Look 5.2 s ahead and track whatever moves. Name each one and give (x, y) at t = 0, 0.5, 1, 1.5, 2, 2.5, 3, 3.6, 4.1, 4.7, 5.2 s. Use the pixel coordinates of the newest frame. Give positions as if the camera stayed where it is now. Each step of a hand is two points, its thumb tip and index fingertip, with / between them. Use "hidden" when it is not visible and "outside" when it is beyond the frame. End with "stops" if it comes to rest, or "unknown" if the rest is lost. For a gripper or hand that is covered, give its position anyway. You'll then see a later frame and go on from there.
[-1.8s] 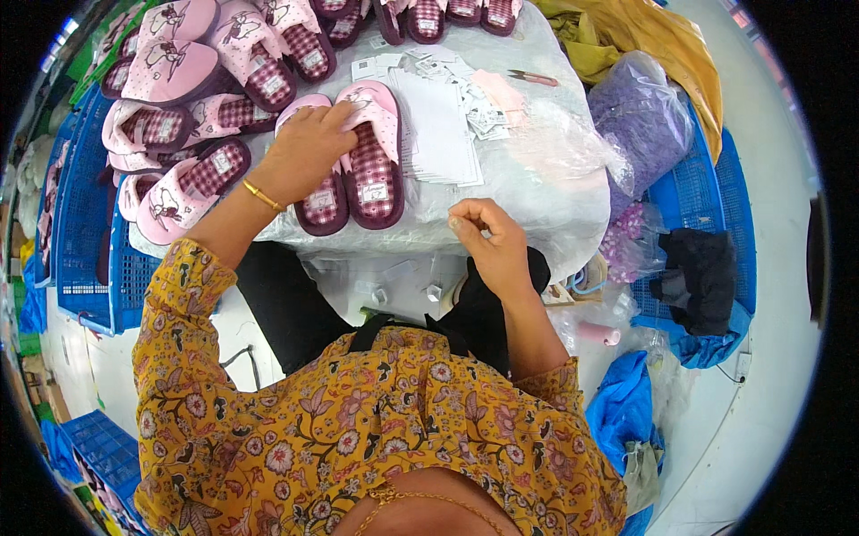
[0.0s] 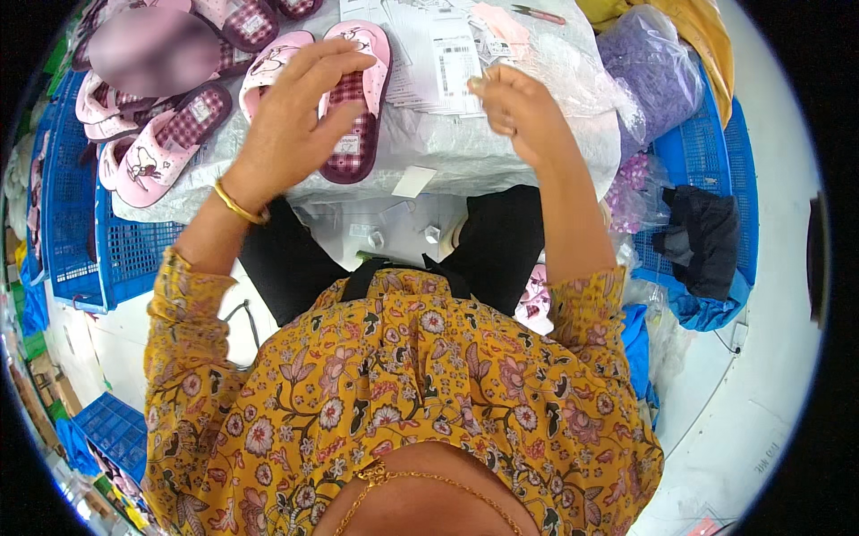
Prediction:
white barcode hang tags: (456, 64) (433, 147) (445, 177) (452, 180) (441, 186) (440, 179) (444, 180) (441, 182) (440, 180) (446, 227) (432, 231)
left hand: (341, 102)/(365, 69) (431, 141)/(437, 128) (438, 176)/(451, 150) (447, 184)/(458, 167) (444, 173)/(444, 165) (440, 164)/(435, 159) (440, 161)/(427, 158) (439, 162)/(445, 164) (438, 166)/(426, 171) (446, 197)/(441, 184) (432, 182)/(430, 189)
right hand: (468, 85)/(480, 97) (467, 158)/(482, 131) (460, 175)/(472, 142) (466, 181)/(472, 158) (468, 173)/(473, 159) (473, 179)/(479, 160) (470, 157)/(468, 144) (466, 152)/(464, 138) (452, 167)/(460, 143) (451, 179)/(458, 175) (444, 187)/(445, 179)

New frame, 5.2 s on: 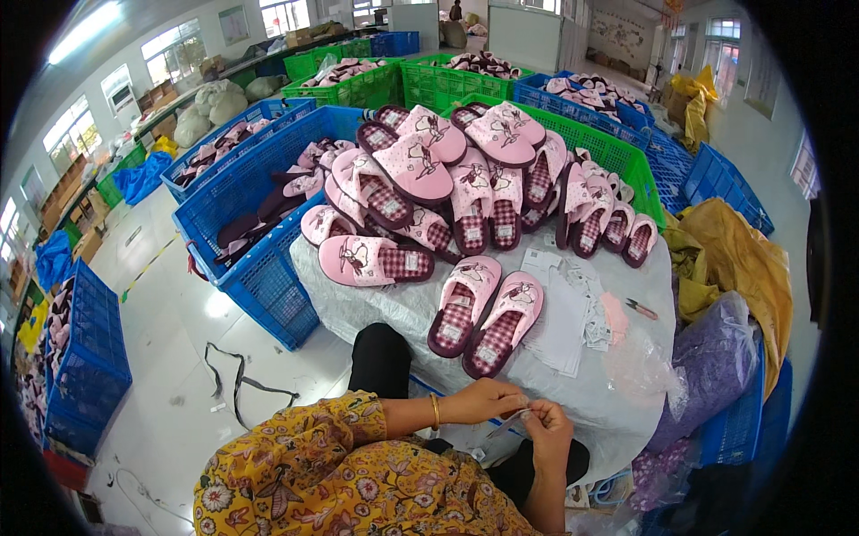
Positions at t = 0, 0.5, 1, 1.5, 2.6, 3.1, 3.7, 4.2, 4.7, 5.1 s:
white barcode hang tags: (502, 435) (507, 431) (524, 423) (543, 433) (538, 428) (512, 427) (515, 426) (503, 446) (493, 440) (481, 430)
small white printed label: hidden hidden hidden (581, 331) (573, 359) (548, 397) (529, 412) hidden hidden hidden
left hand: (520, 406)/(515, 410) (509, 408)/(506, 406) (504, 373)/(508, 369) (581, 342)/(587, 330) (562, 353)/(571, 353) (530, 397)/(541, 397) (528, 403)/(534, 401) (522, 407)/(519, 404) (472, 298)/(493, 297) (482, 297)/(508, 302)
right hand: (524, 414)/(528, 408) (513, 423)/(521, 415) (536, 411)/(540, 408) (550, 414)/(555, 410) (575, 414)/(579, 406) (547, 408)/(549, 396) (533, 421)/(536, 417) (526, 414)/(527, 412) (510, 417)/(510, 418) (520, 426)/(520, 424)

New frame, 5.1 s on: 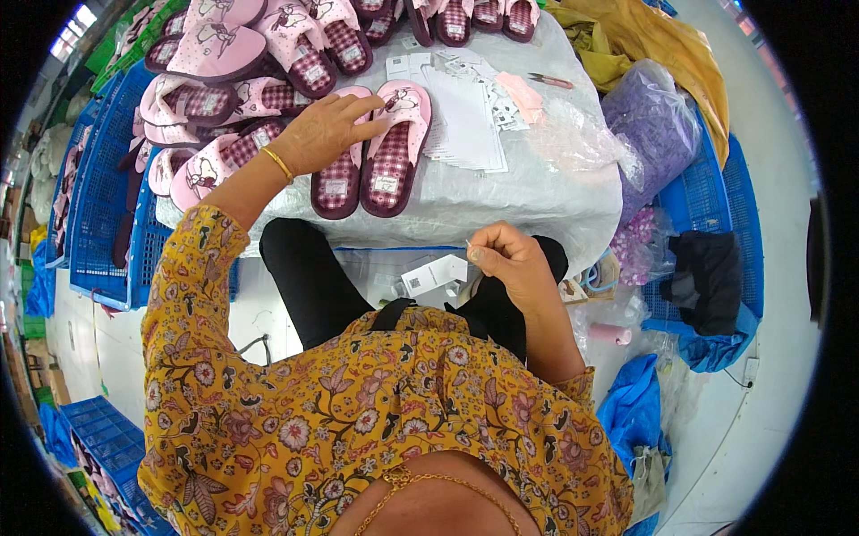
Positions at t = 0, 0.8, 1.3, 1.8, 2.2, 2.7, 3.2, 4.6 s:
pink slipper with plaid insole: (338, 158) (388, 163) stops
pink slipper with plaid insole: (395, 147) (437, 138) stops
white barcode hang tags: (431, 276) (426, 233) (425, 235) (423, 236) (426, 236) (434, 231) (436, 233) hidden
left hand: (353, 131)/(384, 121) (404, 147)/(425, 131) (404, 138)/(413, 138) (402, 141)/(417, 137) (410, 142)/(420, 138) (413, 139)/(420, 133) (382, 141)/(395, 135) (391, 158)/(411, 146)
right hand: (471, 251)/(469, 249) (446, 148)/(446, 143) (432, 163)/(439, 150) (429, 167)/(437, 152) (431, 159)/(438, 148) (426, 154)/(437, 144) (435, 145)/(433, 139) (421, 167)/(428, 148)

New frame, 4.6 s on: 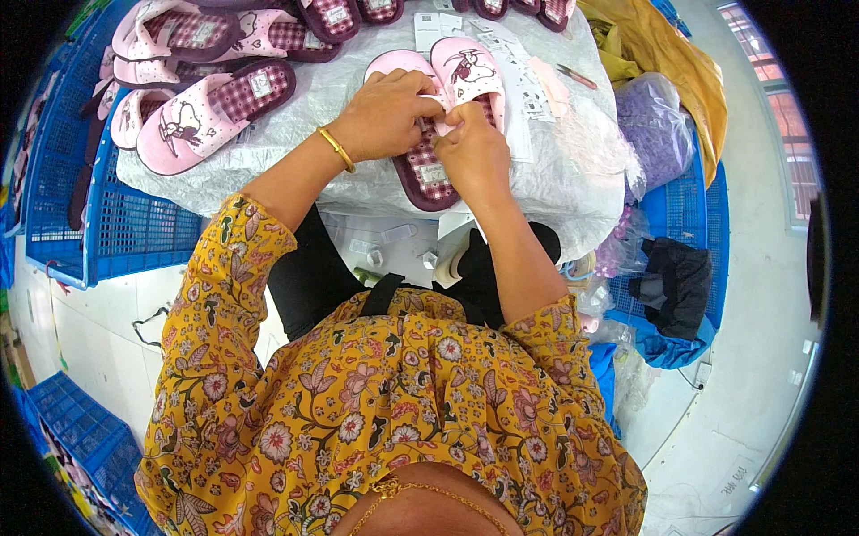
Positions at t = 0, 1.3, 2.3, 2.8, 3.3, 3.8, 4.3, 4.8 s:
white barcode hang tags: hidden (456, 220) (467, 223) (494, 174) (506, 179) (508, 181) (504, 195) (497, 187)
left hand: (413, 126)/(436, 116) (422, 126)/(431, 117) (424, 102)/(424, 92) (436, 112)/(432, 106) (426, 122)/(424, 114) stops
right hand: (444, 141)/(455, 123) (437, 143)/(451, 127) (471, 229)/(487, 201) (519, 201)/(519, 187) (510, 202)/(522, 172) (507, 206)/(523, 178) (502, 220)/(514, 186) (492, 209)/(502, 192)

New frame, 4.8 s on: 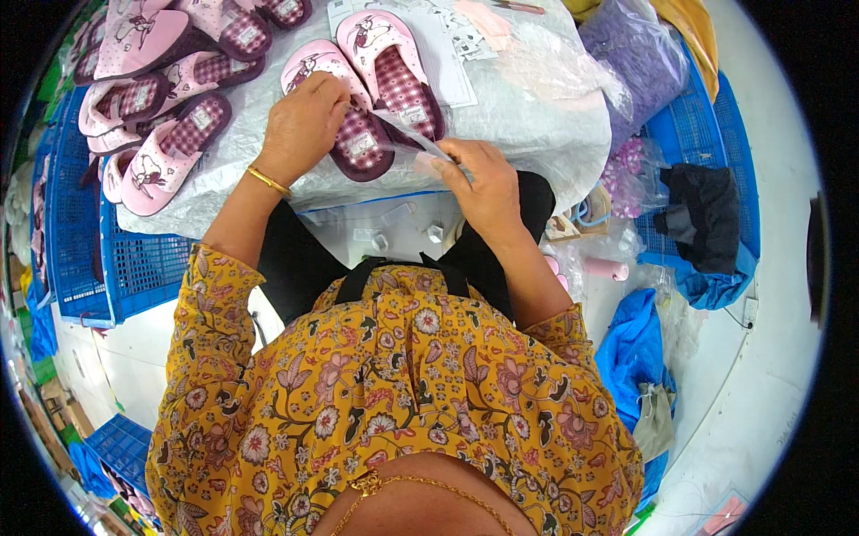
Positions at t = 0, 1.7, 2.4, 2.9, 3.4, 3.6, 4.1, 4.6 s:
white barcode hang tags: (419, 139) (535, 83) (490, 58) stops
left hand: (344, 103)/(343, 96) (367, 120)/(371, 98) (375, 121)/(378, 92) (378, 122)/(380, 95) (380, 119)/(380, 91) (358, 115)/(364, 89) (346, 113)/(356, 98) (362, 110)/(368, 103)
right hand: (440, 165)/(445, 144) (521, 104)/(525, 98) (435, 99)/(435, 86) (429, 94)/(430, 91) (440, 83)/(447, 80) (417, 93)/(417, 79) (400, 93)/(400, 90) (402, 94)/(404, 92)

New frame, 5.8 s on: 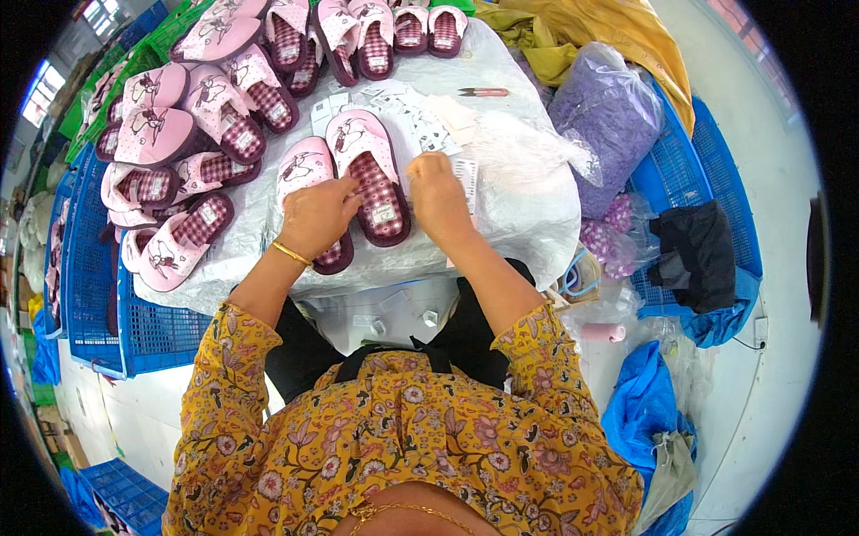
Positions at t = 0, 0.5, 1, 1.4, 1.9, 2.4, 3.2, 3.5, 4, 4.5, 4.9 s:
pink slipper with plaid insole: (317, 204) (317, 202) (320, 205) (318, 179) (366, 142) stops
pink slipper with plaid insole: (370, 176) (370, 176) (370, 176) (370, 156) (426, 125) stops
white barcode hang tags: (464, 185) (489, 173) (464, 222) (476, 223) (453, 243) (400, 288) (374, 282) (338, 278) (326, 259) (288, 273) (275, 280)
left hand: (360, 199)/(353, 193) (367, 199)/(355, 191) (332, 196)/(349, 174) (328, 142)/(341, 134) (407, 191)/(418, 177) (385, 227)/(386, 249) (303, 385)/(304, 381) (379, 284)/(369, 248) (333, 258)/(328, 244) (278, 255)/(301, 229) (266, 259)/(301, 232)
right hand: (412, 177)/(416, 171) (432, 170)/(432, 165) (449, 138)/(453, 140) (497, 161)/(494, 162) (465, 209)/(463, 210) (395, 232)/(396, 212) (389, 195)/(386, 183) (363, 177)/(350, 166) (308, 206)/(311, 181) (332, 155)/(332, 148) (316, 198)/(318, 186)

